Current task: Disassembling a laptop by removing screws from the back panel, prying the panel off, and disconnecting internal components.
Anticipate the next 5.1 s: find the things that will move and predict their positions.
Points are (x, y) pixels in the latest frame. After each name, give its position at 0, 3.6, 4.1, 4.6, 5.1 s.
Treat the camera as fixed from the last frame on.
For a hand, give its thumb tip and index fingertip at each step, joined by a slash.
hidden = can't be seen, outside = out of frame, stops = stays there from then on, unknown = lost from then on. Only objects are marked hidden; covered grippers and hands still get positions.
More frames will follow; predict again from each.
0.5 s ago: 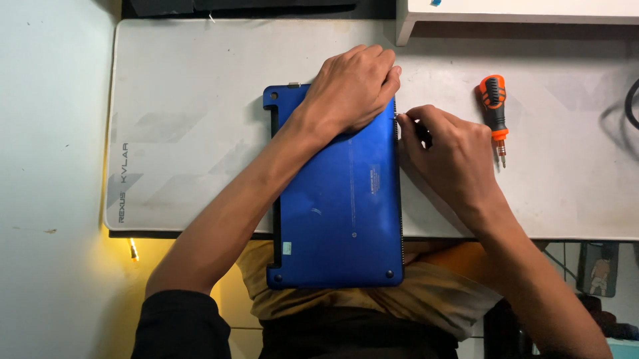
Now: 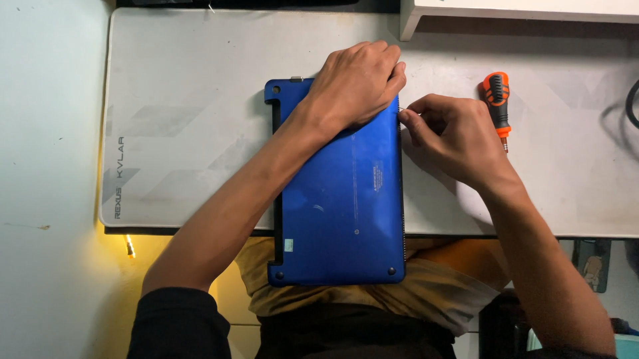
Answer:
blue laptop back panel: (337, 185) hidden hidden (297, 127) (150, 229)
black curved tweezers: (429, 120) (400, 129) (403, 136) (421, 177) (373, 226)
right hand: (404, 115)/(406, 128) (379, 131)/(378, 128) (376, 145)/(381, 162) (386, 175)/(379, 169) (328, 238)/(317, 205)

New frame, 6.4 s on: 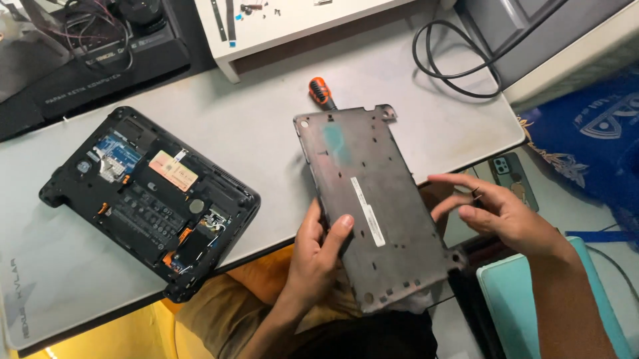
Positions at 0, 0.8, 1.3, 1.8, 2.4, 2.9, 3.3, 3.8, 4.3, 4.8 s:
blue laptop back panel: (374, 209) (412, 92) (392, 89) stops
black laptop body: (152, 201) (152, 201) (163, 196) (222, 152) (238, 156) (223, 157) stops
black curved tweezers: (481, 201) (390, 161) (333, 135) (279, 91) (237, 87) (219, 97) (182, 107) (127, 164) (124, 142) (124, 142)
orange and black screwdriver: (323, 97) (323, 97) (323, 97) (323, 97) (323, 97) (323, 97) (323, 97) (266, 81) (195, 91) (205, 115)
left hand: (347, 214)/(350, 190) (269, 246)/(247, 199) (190, 225)/(128, 200) (246, 221)/(203, 183) (193, 99)/(188, 103) (188, 103)/(185, 78) (142, 95)/(140, 96) (124, 133)/(111, 136) (187, 125)/(178, 125) (188, 127)/(182, 129)
right hand: (456, 206)/(433, 175) (453, 142)/(459, 121) (338, 145)/(329, 134) (270, 115)/(268, 90) (236, 81)/(226, 80) (216, 96)/(202, 87) (240, 61)/(257, 57) (267, 83)/(265, 54) (212, 95)/(204, 62) (210, 117)/(229, 98)

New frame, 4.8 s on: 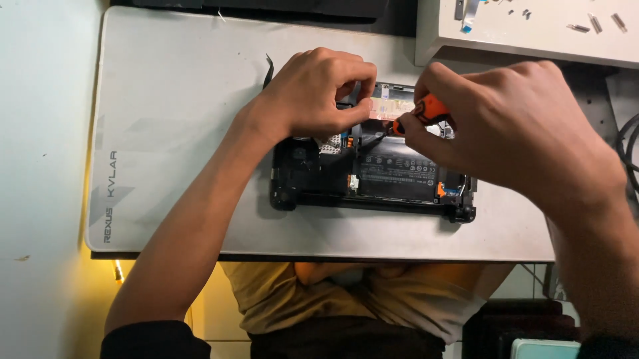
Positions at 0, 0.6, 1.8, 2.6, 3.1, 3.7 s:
orange and black screwdriver: (419, 113) (406, 114) (415, 98) (414, 99) (409, 103) (418, 106)
left hand: (363, 103)/(355, 103) (364, 109)/(357, 105) (368, 100)/(360, 95) (383, 108)/(382, 99) (379, 120)/(388, 118) (383, 127)/(394, 120)
right hand: (411, 113)/(446, 103) (389, 126)/(429, 118) (383, 108)/(416, 92) (408, 106)/(417, 84) (381, 96)/(412, 92) (395, 78)/(430, 86)

